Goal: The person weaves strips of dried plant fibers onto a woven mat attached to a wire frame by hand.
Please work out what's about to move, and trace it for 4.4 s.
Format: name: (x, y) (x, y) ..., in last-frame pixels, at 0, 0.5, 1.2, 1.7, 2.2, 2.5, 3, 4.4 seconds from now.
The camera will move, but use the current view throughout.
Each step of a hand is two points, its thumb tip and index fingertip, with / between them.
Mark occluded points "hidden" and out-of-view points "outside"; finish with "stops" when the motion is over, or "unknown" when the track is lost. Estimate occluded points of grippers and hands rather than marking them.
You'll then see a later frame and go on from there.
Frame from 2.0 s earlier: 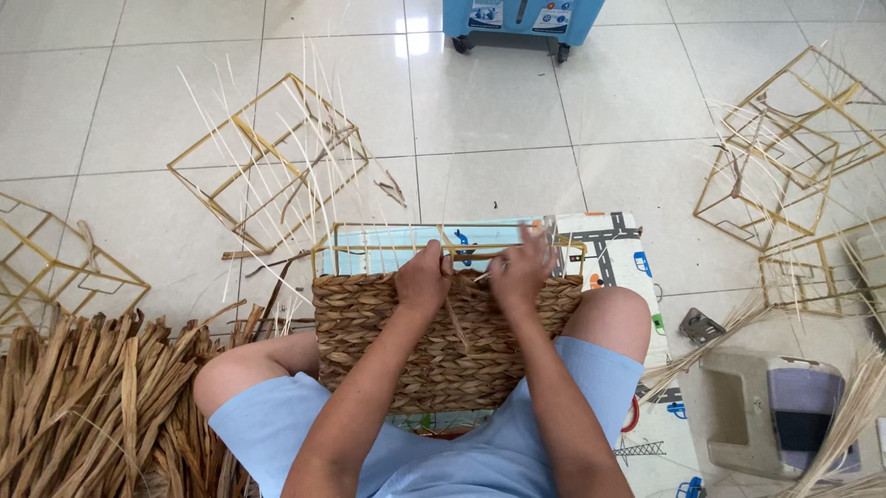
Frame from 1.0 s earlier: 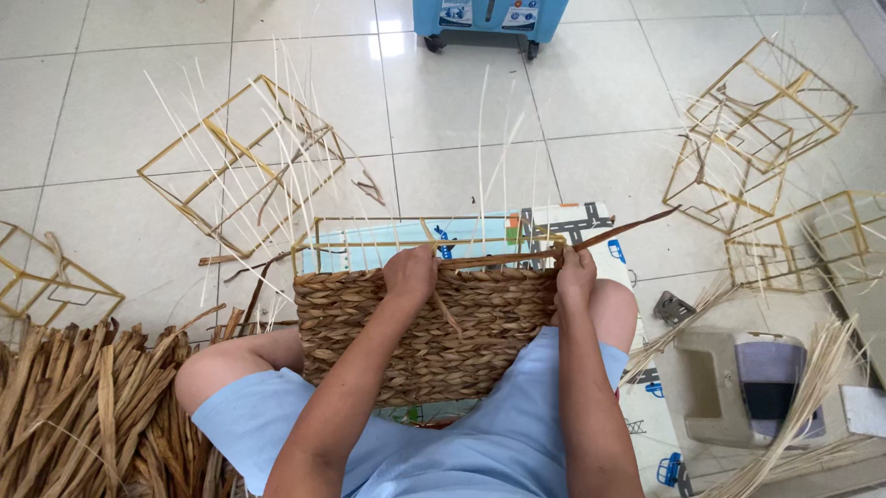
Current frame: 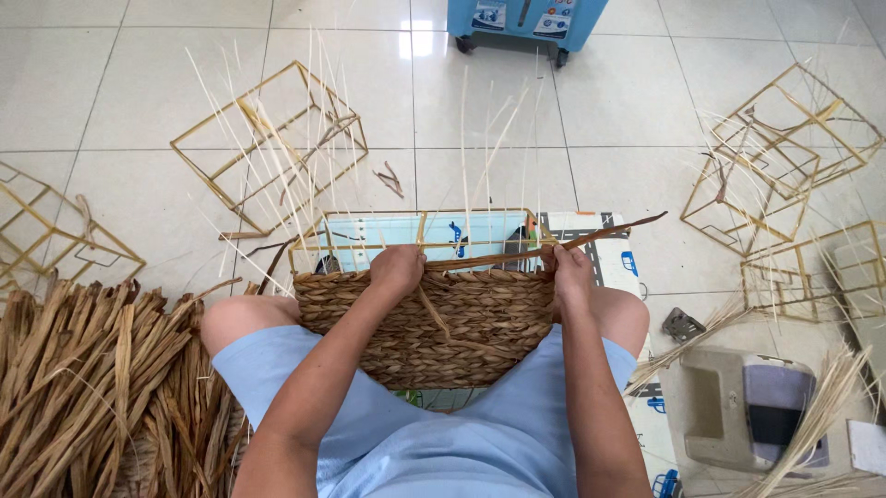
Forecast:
long reddish-brown fiber strip: (545, 252) (585, 278) (496, 249) (468, 313) (470, 349) (472, 353) (477, 362) (510, 265)
short tan fiber strip: (433, 313) (441, 307) (463, 255) (497, 224) (430, 258) (459, 256) (449, 280) (478, 313)
left hand: (422, 256)/(414, 267) (423, 270)/(414, 266) (433, 275)/(441, 267) (438, 268)/(434, 266) (428, 276)/(428, 270) (436, 275)/(432, 270) (435, 271)/(430, 263) (444, 272)/(444, 274)
right hand: (559, 247)/(555, 254) (588, 286)/(593, 269) (501, 248)/(506, 248) (490, 329)/(489, 323) (449, 264)/(450, 265) (453, 291)/(449, 278) (463, 283)/(474, 282) (494, 275)/(497, 250)

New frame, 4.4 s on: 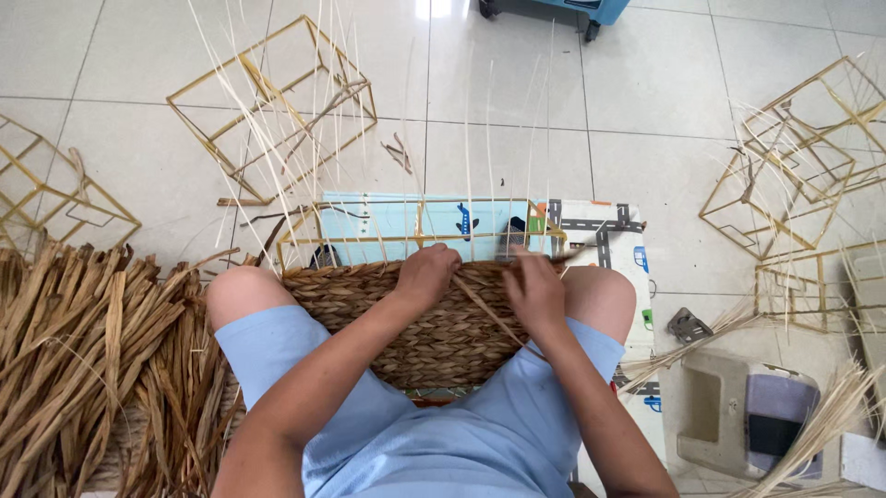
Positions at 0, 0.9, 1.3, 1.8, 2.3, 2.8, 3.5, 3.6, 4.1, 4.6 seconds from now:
long reddish-brown fiber strip: (526, 263) (544, 271) (553, 295) (541, 280) (531, 286) (506, 275) (521, 276) (521, 276) (521, 276) hidden
short tan fiber strip: (489, 310) (482, 270) (481, 276) (485, 270) (559, 311) (495, 286) (521, 308) (521, 308) (521, 308) hidden
long brown fiber strip with dark curled tip: hidden hidden hidden hidden hidden hidden (194, 269) (275, 268) (483, 272) (575, 288)
left hand: (455, 263)/(454, 265) (467, 269)/(468, 258) (470, 266)/(466, 263) (462, 270)/(464, 268) (471, 262)/(469, 267) (163, 270)/(160, 266) (222, 282)/(218, 272) (335, 288)/(329, 283) (346, 258)/(346, 251) (469, 272)/(467, 264)
right hand: (508, 271)/(512, 245) (492, 274)/(494, 271) (486, 264)/(480, 249) (497, 274)/(492, 259) (489, 278)/(490, 275) (506, 272)/(517, 268) (442, 295)/(438, 290) (408, 324)/(402, 299) (588, 294)/(582, 283) (494, 284)/(486, 263)

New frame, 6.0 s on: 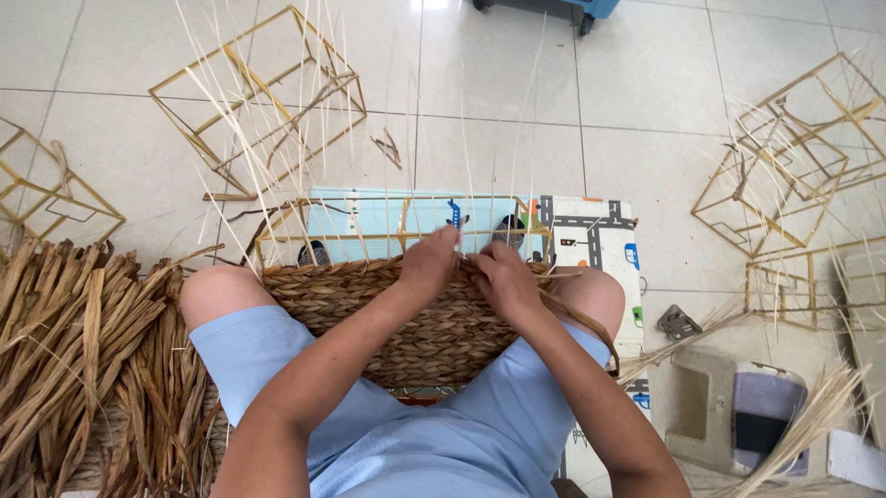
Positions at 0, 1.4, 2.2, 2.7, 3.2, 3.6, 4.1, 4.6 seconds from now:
long reddish-brown fiber strip: hidden (516, 286) (597, 294) (596, 286) (592, 282) (590, 293) (521, 316) (518, 314)
long brown fiber strip with dark curled tip: (570, 311) (536, 310) (534, 269) (589, 298) (585, 253) (586, 273) (629, 279) (598, 276)
left hand: (456, 254)/(452, 248) (474, 260)/(473, 255) (486, 273)/(496, 260) (485, 258)/(485, 251) (482, 270)/(495, 240) (483, 272)/(484, 260) (490, 263)/(487, 259) (493, 262)/(492, 259)
right hand: (477, 275)/(473, 262) (556, 249)/(578, 219) (536, 257)/(537, 256) (506, 268)/(505, 261) (519, 245)/(518, 254) (492, 249)/(497, 253) (554, 262)/(586, 218) (519, 263)/(525, 260)

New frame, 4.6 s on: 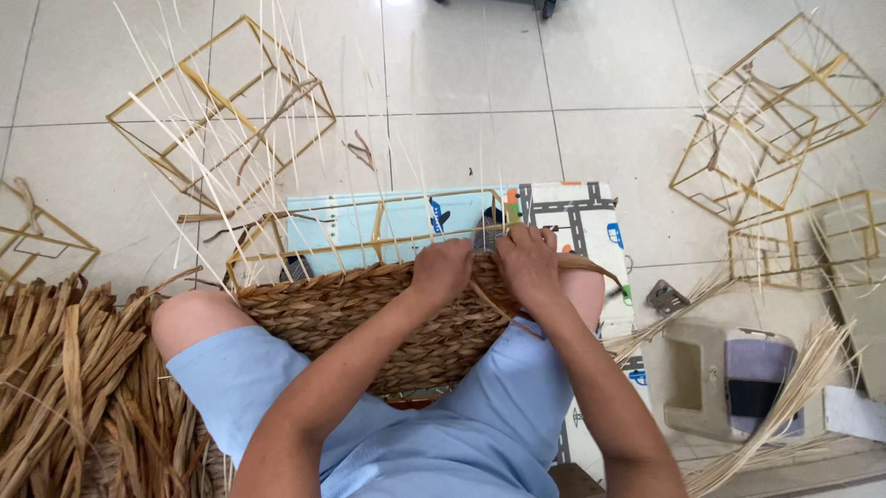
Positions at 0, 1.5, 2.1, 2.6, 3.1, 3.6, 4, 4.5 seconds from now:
long reddish-brown fiber strip: (498, 308) (523, 239) (562, 256) (516, 266) (559, 261) (535, 268) (532, 269) (578, 262)
long brown fiber strip with dark curled tip: (574, 263) (556, 307) (517, 269) (516, 244) (586, 234) (604, 222) (619, 228) (614, 286)
left hand: (470, 259)/(468, 256) (480, 259)/(483, 252) (480, 253)/(476, 256) (493, 262)/(492, 251) (492, 262)/(489, 254) (492, 258)/(498, 250) (498, 252)/(495, 255) (504, 250)/(503, 243)
right hand: (496, 258)/(501, 254) (500, 272)/(508, 283) (513, 257)/(514, 257) (531, 251)/(527, 251) (513, 230)/(518, 236) (574, 243)/(624, 200) (547, 259)/(551, 261) (531, 261)/(530, 258)

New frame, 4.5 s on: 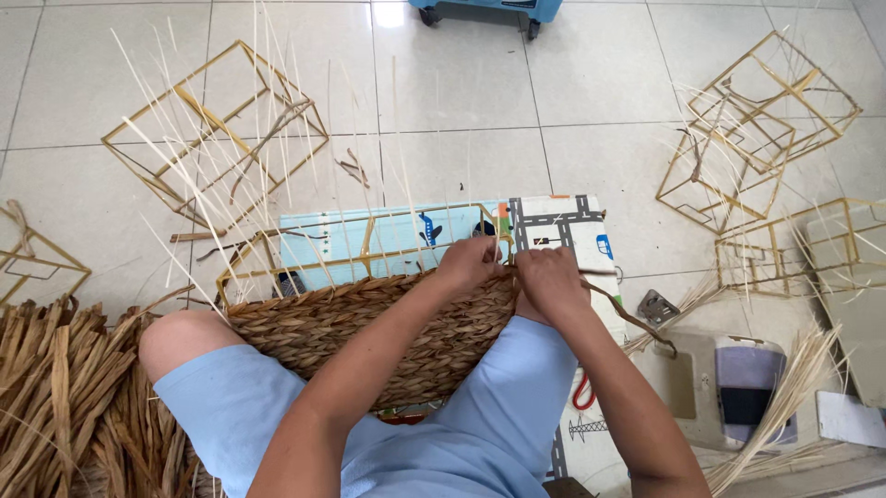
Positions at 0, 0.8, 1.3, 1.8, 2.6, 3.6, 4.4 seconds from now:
woven fiber basket on gold wire frame: (374, 318) (376, 315) (375, 320) (376, 316) (333, 346) stops
long reddish-brown fiber strip: (568, 271) hidden hidden hidden (530, 245) (525, 250) (523, 255)
long brown fiber strip with dark curled tip: (602, 293) (561, 344) (561, 356) (560, 337) (504, 308) stops
long flat golden-brown fiber strip: hidden hidden hidden hidden hidden (154, 482) (410, 333)
left hand: (495, 260)/(494, 253) (498, 257)/(505, 251) (498, 254)/(498, 249) (498, 262)/(497, 252) (37, 381)/(24, 385) (164, 433)/(151, 433) (267, 311)/(244, 300)
right hand: (522, 271)/(521, 267) (512, 255)/(513, 244) (519, 255)/(524, 241) (518, 244)/(508, 241) (544, 237)/(536, 244) (511, 265)/(515, 278) (469, 346)/(465, 337)

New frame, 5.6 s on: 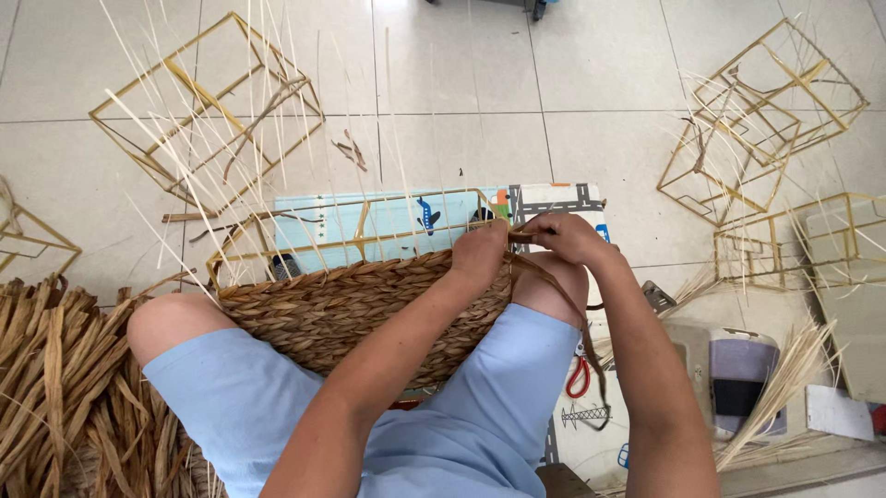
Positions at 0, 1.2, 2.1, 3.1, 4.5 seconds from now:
woven fiber basket on gold wire frame: (365, 304) (362, 304) (400, 303) stops
long brown fiber strip with dark curled tip: (576, 310) (588, 335) (537, 285) stops
long flat golden-brown fiber strip: (533, 235) (584, 221) (628, 261) (632, 245) (635, 237)
thin pale reed stick: hidden hidden hidden (176, 413) outside
left hand: (496, 240)/(497, 237) (502, 242)/(501, 238) (83, 360)/(70, 363) (167, 404)/(168, 407) (65, 302)/(66, 299)
right hand: (534, 238)/(524, 232) (516, 253)/(513, 240) (538, 239)/(542, 235) (547, 234)/(550, 231) (540, 237)/(541, 234)

